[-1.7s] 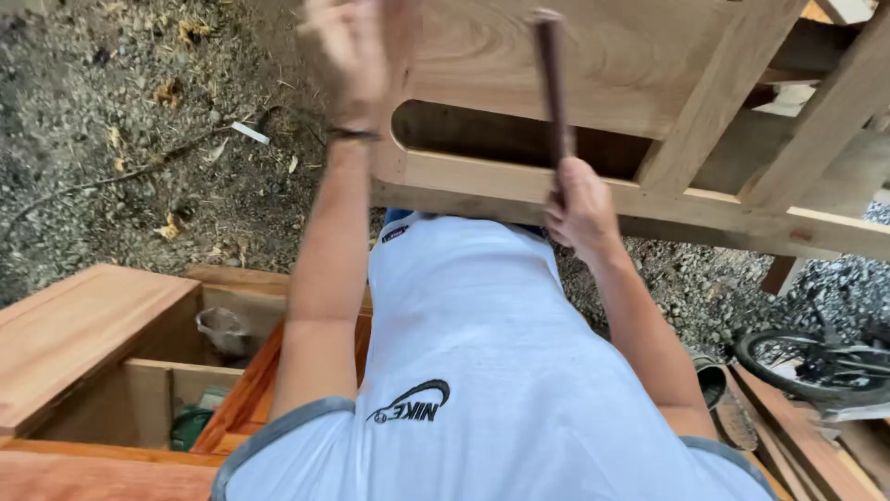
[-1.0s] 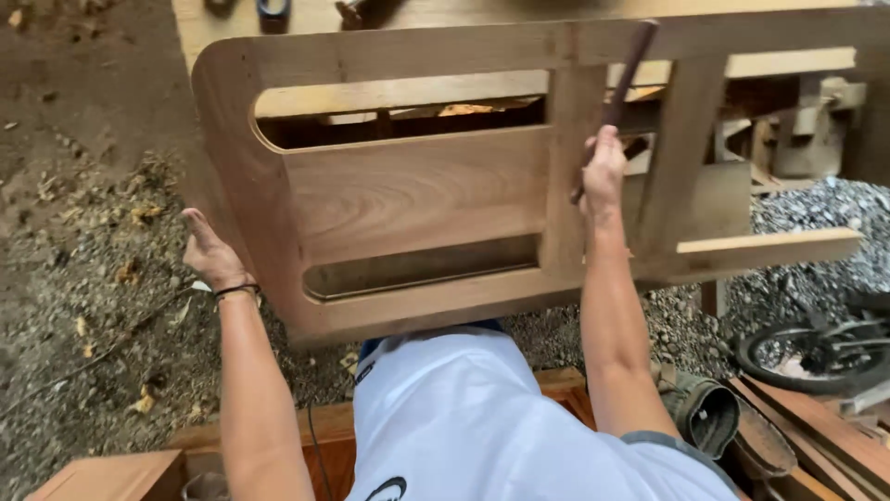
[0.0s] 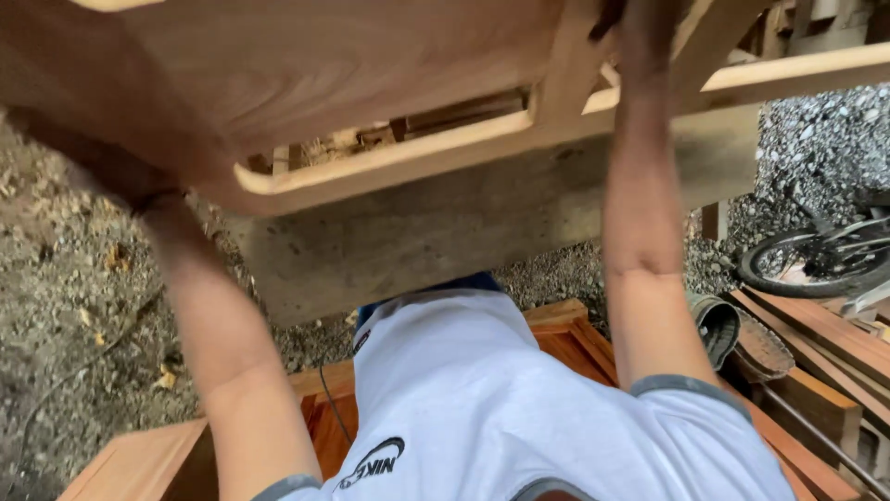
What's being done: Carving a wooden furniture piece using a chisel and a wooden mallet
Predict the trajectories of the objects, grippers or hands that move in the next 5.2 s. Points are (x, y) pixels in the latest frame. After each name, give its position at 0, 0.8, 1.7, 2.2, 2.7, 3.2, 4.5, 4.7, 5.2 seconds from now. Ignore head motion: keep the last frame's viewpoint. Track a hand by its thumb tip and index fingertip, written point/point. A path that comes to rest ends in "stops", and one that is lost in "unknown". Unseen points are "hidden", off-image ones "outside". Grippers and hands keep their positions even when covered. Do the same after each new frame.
large slotted wooden panel: (459, 49) (391, 90) (385, 67) (381, 40) (389, 37) (353, 45) (297, 83) (286, 87) (307, 88)
dark brown sandpaper-wrapped stick: (592, 23) (519, 32) (572, 42) (544, 3) outside outside (59, 228) (47, 213) (62, 227)
left hand: (39, 112)/(87, 96) (126, 103)/(84, 126) outside outside outside outside outside outside outside/(50, 184)

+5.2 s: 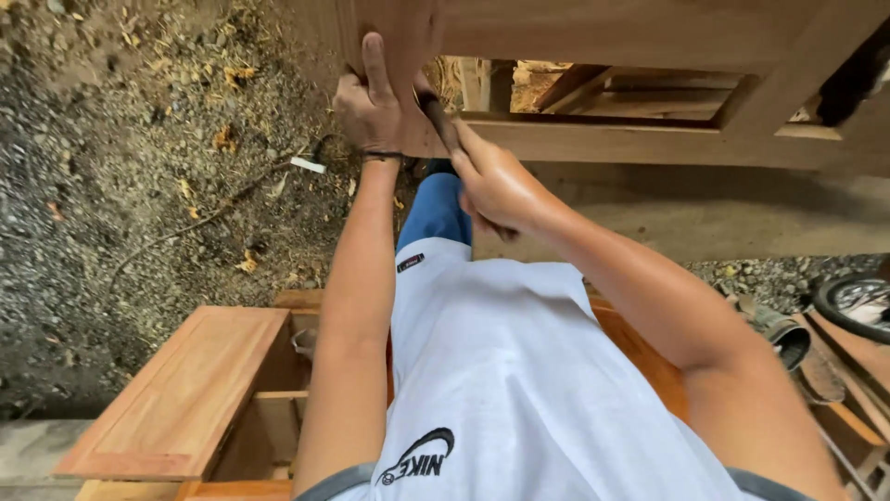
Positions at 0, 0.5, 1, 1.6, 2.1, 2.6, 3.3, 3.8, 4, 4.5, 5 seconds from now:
dark brown sandpaper-wrapped stick: (459, 156) (437, 140) (431, 136) (433, 133) (432, 140) (445, 121) (437, 136) (439, 142) (434, 143) (443, 155) (436, 135)
left hand: (372, 49)/(379, 91) (372, 44)/(377, 93) (369, 41)/(379, 88) (369, 43)/(374, 84) (373, 40)/(376, 57) (369, 43)/(376, 85) (366, 43)/(376, 76) (386, 61)/(328, 41) (391, 67)/(380, 32) (421, 145)/(407, 42) (405, 88)/(408, 47)
right hand: (454, 151)/(434, 116) (433, 129)/(422, 98) (427, 109)/(416, 92) (431, 96)/(422, 102) (417, 111)/(419, 115) (431, 78)/(427, 85) (417, 102)/(424, 111) (422, 104)/(419, 105) (430, 112)/(415, 95) (433, 140)/(436, 91) (430, 110)/(418, 86)

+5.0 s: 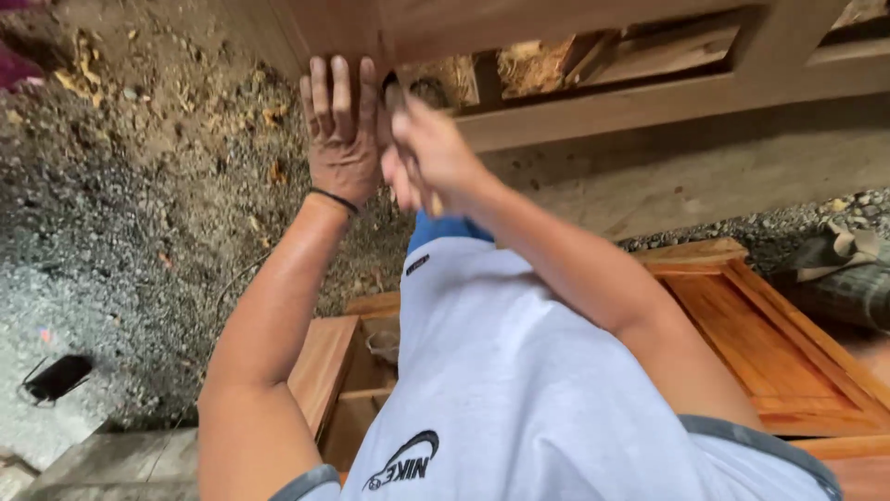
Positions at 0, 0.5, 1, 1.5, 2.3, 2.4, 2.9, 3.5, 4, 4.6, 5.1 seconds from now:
dark brown sandpaper-wrapped stick: (410, 150) (406, 143) (404, 132) (406, 134) (397, 174) (394, 169) (409, 178) (419, 183) (414, 162) (443, 176) (485, 96)
left hand: (379, 110)/(368, 73) (386, 114)/(365, 74) (424, 148)/(367, 77) (411, 144)/(366, 79) (373, 119)/(361, 77) (387, 124)/(361, 77) (414, 142)/(362, 77) (433, 164)/(361, 79) (436, 159)/(362, 79) (403, 106)/(401, 124) (390, 97)/(344, 88)
right hand: (396, 130)/(385, 108) (385, 103)/(385, 118) (384, 95)/(379, 130) (387, 99)/(383, 117) (381, 145)/(372, 130) (381, 152)/(377, 133) (389, 169)/(381, 133) (406, 187)/(390, 154) (402, 163)/(376, 107) (467, 199)/(447, 156) (504, 139)/(503, 87)

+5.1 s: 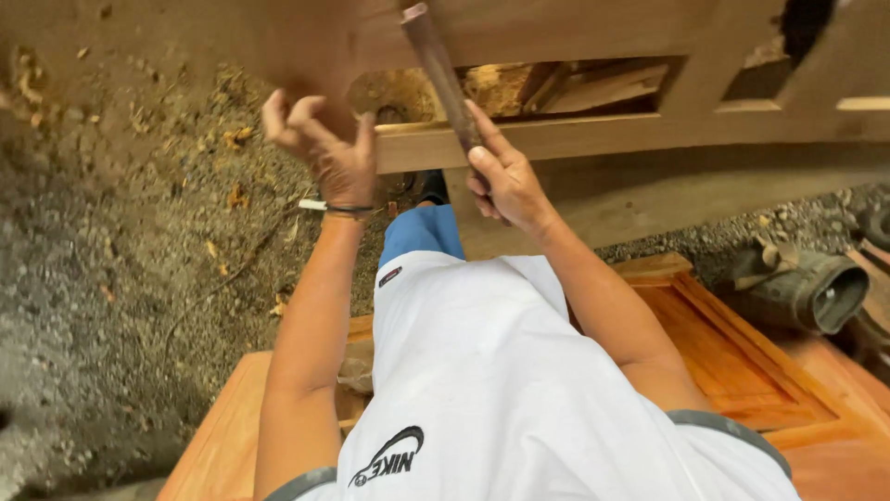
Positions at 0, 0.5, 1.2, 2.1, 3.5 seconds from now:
dark brown sandpaper-wrapped stick: (456, 111) (412, 138) (414, 179) (380, 171) (399, 201)
left hand: (365, 111)/(321, 100) (389, 92)/(367, 75) (295, 70)/(358, 105) (270, 75)/(313, 126) (286, 114)/(322, 134)
right hand: (474, 151)/(472, 104) (439, 184)/(439, 141) (437, 185)/(452, 211) (402, 190)/(415, 185) (400, 193)/(405, 203)

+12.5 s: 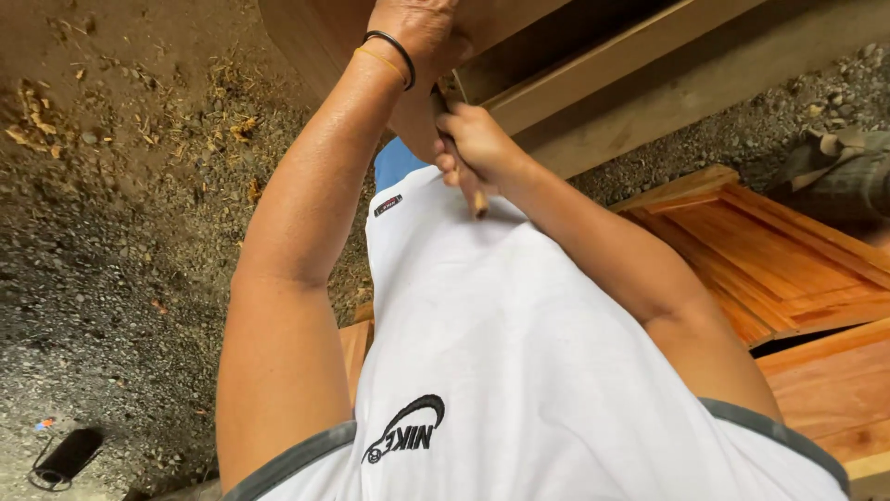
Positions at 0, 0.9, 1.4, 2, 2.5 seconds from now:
dark brown sandpaper-wrapped stick: (456, 150) (462, 125) (470, 133) (462, 130) (470, 134)
right hand: (439, 130)/(444, 129) (437, 97)/(448, 103) (444, 109)/(454, 116) (440, 109)/(448, 112) (443, 101)/(447, 104)

